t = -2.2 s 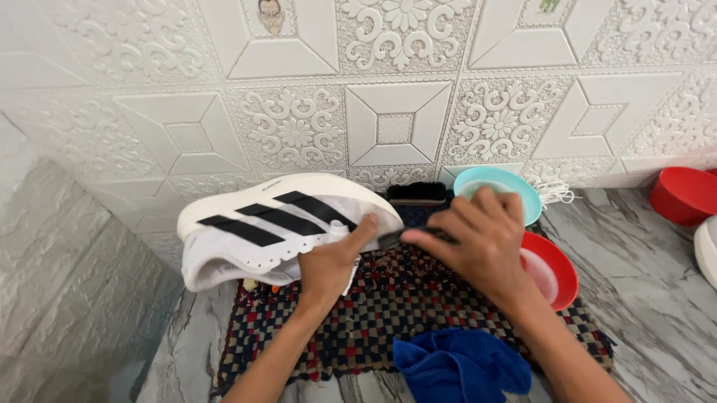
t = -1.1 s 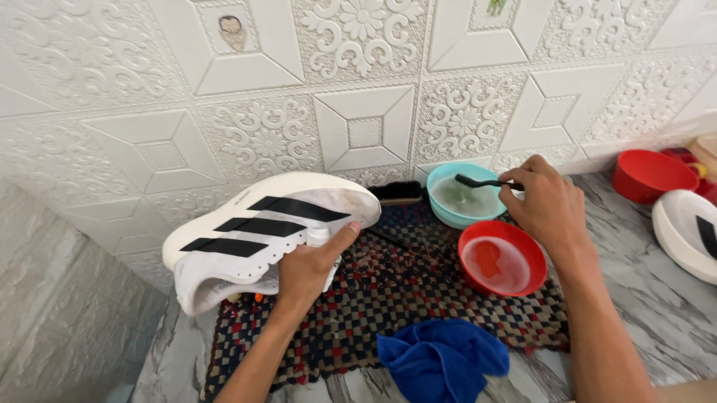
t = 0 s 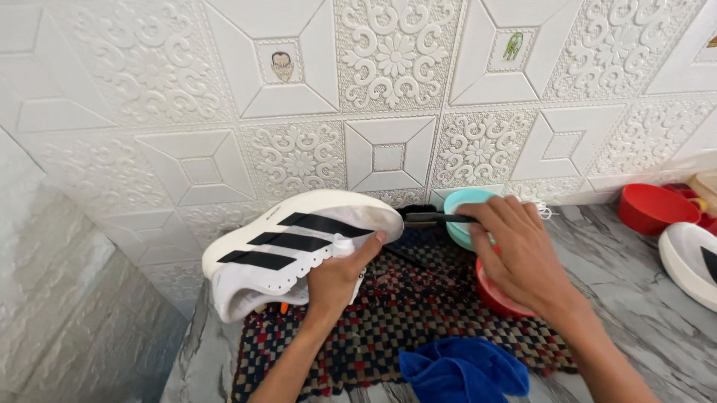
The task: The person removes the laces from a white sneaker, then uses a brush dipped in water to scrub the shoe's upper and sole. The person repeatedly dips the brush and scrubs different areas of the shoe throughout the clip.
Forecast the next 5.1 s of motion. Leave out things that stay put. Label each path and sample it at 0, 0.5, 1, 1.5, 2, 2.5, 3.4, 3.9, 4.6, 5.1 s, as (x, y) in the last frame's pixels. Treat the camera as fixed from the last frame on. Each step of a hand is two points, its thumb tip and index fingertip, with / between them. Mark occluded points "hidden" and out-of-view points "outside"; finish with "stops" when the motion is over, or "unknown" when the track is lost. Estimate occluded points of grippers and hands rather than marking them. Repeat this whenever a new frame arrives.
white sneaker with black stripes: (299, 246) (307, 239) (316, 234) (309, 234) (295, 237) (307, 233) (315, 234) (314, 232) stops
black toothbrush: (459, 218) (444, 231) (453, 230) (448, 230) (430, 215) (443, 228) (442, 233) (453, 221) (452, 229) (448, 233)
left hand: (386, 228)/(368, 260) (390, 252)/(370, 233) (382, 246)/(366, 215) (370, 249)/(351, 216) (364, 234)/(339, 205) (376, 242)/(349, 208) (389, 260)/(370, 225) (380, 247)/(369, 226) (374, 253)/(365, 221) (375, 255)/(361, 223)
right hand: (469, 228)/(455, 215) (422, 235)/(443, 238) (423, 239)/(449, 233) (417, 236)/(440, 229) (425, 219)/(418, 199) (419, 239)/(425, 234) (412, 248)/(426, 239) (428, 226)/(438, 222) (423, 239)/(440, 234) (417, 245)/(436, 236)

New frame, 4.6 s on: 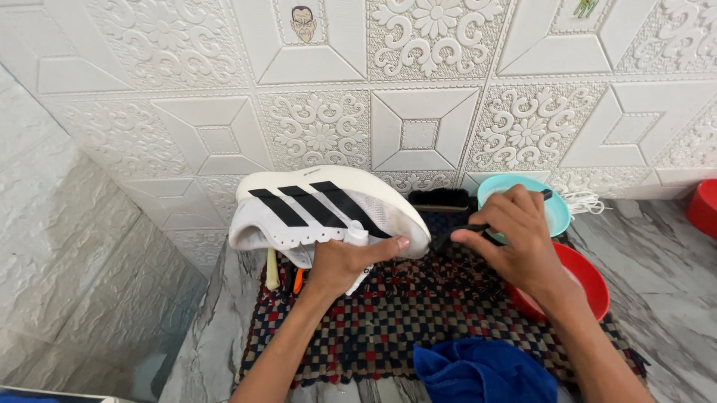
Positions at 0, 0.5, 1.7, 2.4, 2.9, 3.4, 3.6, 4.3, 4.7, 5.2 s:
white sneaker with black stripes: (326, 213) (325, 213) (325, 216) (319, 215) (309, 216) (324, 220) (316, 217) (305, 220) (294, 218) (303, 218)
black toothbrush: (486, 224) (481, 227) (472, 239) (491, 197) (440, 237) (441, 235) (529, 182) (556, 213) (596, 232) (617, 248)
left hand: (394, 245)/(387, 208) (395, 247)/(383, 209) (394, 242)/(382, 211) (393, 232)/(371, 197) (377, 226)/(357, 196) (395, 241)/(375, 202) (405, 241)/(378, 203) (397, 231)/(370, 199) (385, 221)/(355, 190) (390, 226)/(365, 194)
right hand: (451, 232)/(472, 228) (444, 238)/(466, 230) (432, 257)/(456, 246) (478, 202)/(481, 186) (438, 234)/(416, 207) (437, 233)/(425, 210) (513, 196)/(516, 174) (550, 215)/(547, 212) (600, 239)/(605, 237) (628, 265)/(629, 246)

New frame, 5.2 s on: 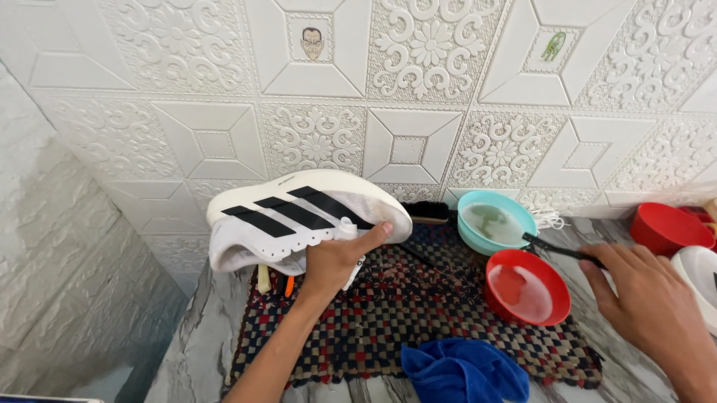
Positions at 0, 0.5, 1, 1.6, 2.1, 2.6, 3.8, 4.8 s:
white sneaker with black stripes: (305, 219) (318, 224) (325, 225) (327, 230) (320, 232) (325, 233) (331, 230) (337, 228)
black toothbrush: (577, 255) (478, 213) (470, 223) (465, 233) (462, 231) (459, 235) (476, 218) (472, 217)
left hand: (388, 228)/(363, 200) (394, 244)/(372, 204) (396, 242)/(371, 202) (394, 239)/(376, 211) (391, 242)/(376, 222) (401, 232)/(387, 226) (404, 232)/(383, 216) (408, 231)/(386, 229)
right hand: (586, 270)/(587, 254) (438, 202)/(468, 228) (455, 201)/(470, 228) (442, 212)/(460, 241) (441, 211)/(458, 250) (442, 213)/(459, 249) (465, 196)/(480, 230) (458, 197)/(474, 231)

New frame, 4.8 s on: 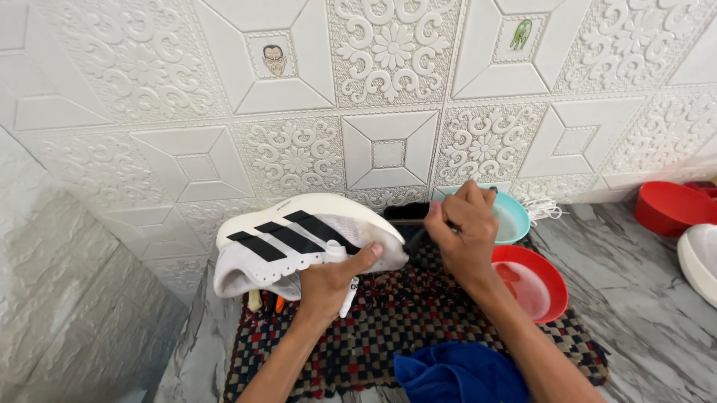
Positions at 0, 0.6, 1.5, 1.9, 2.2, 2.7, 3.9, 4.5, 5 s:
black toothbrush: (448, 218) (441, 230) (443, 219) (440, 233) (445, 228) (444, 230) (440, 238) (446, 231) (444, 234)
left hand: (378, 241)/(360, 239) (387, 237)/(368, 252) (376, 244)/(356, 223) (375, 244)/(354, 224) (378, 235)/(358, 244) (372, 238)/(354, 228) (379, 246)/(361, 236) (382, 235)/(366, 240) (382, 238)/(365, 241)
right hand: (432, 199)/(452, 233) (423, 212)/(445, 243) (428, 202)/(446, 229) (421, 214)/(441, 246) (430, 210)/(446, 241) (426, 212)/(447, 238) (419, 221)/(440, 250) (422, 218)/(444, 241) (425, 219)/(445, 244)

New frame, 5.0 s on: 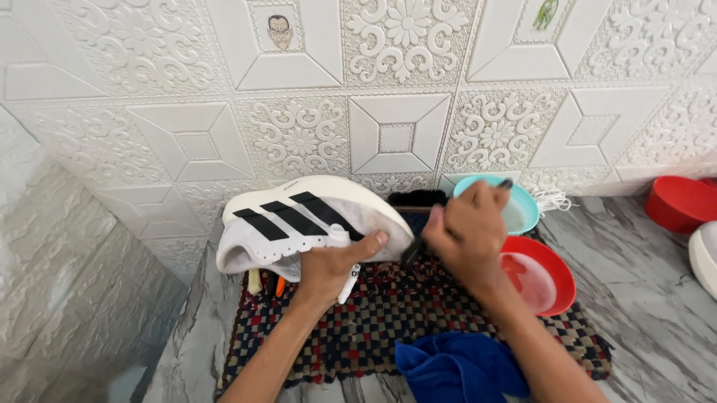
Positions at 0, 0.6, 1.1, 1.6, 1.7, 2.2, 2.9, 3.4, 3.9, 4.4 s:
white sneaker with black stripes: (310, 224) (316, 228) (312, 227) (302, 223) (303, 223) (299, 221) (293, 223) stops
black toothbrush: (454, 223) (461, 207) (459, 211) (458, 211) (455, 215) (435, 226) (520, 181) (522, 204) (559, 272) (536, 242)
left hand: (390, 225)/(371, 228) (390, 221)/(373, 229) (383, 233)/(366, 239) (370, 230)/(349, 208) (368, 231)/(346, 202) (370, 232)/(351, 207) (365, 230)/(342, 202) (366, 217)/(349, 217) (360, 213)/(345, 203) (367, 219)/(349, 197)
right hand: (434, 207)/(453, 233) (445, 189)/(461, 223) (441, 192)/(456, 224) (442, 183)/(460, 222) (434, 185)/(451, 224) (406, 224)/(421, 227) (504, 202)/(527, 185) (525, 204)/(530, 200) (565, 279)/(564, 269) (561, 266)/(545, 237)

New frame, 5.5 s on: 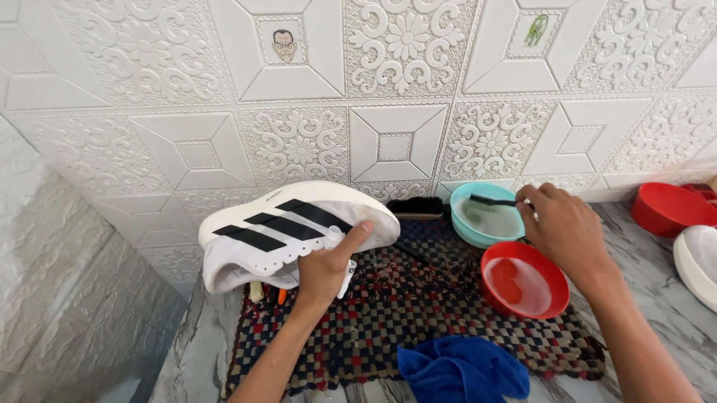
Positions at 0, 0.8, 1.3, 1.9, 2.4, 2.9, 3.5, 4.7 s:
white sneaker with black stripes: (295, 233) (299, 232) (309, 231) (296, 236) (291, 236) (296, 236) (297, 233) (289, 247)
black toothbrush: (515, 204) (554, 264) (474, 240) (443, 232) (453, 217) (519, 214) (556, 255) (439, 216)
left hand: (369, 227)/(332, 265) (368, 227)/(345, 255) (391, 246)/(367, 258) (388, 237)/(372, 236) (387, 228)/(368, 229) (386, 235)/(359, 252) (383, 228)/(335, 257) (378, 241)/(365, 257)
right hand: (521, 205)/(522, 203) (572, 287)/(567, 259) (484, 247)/(477, 236) (415, 234)/(438, 231) (436, 215)/(457, 213) (522, 217)/(519, 215) (566, 271)/(561, 249) (406, 224)/(423, 218)

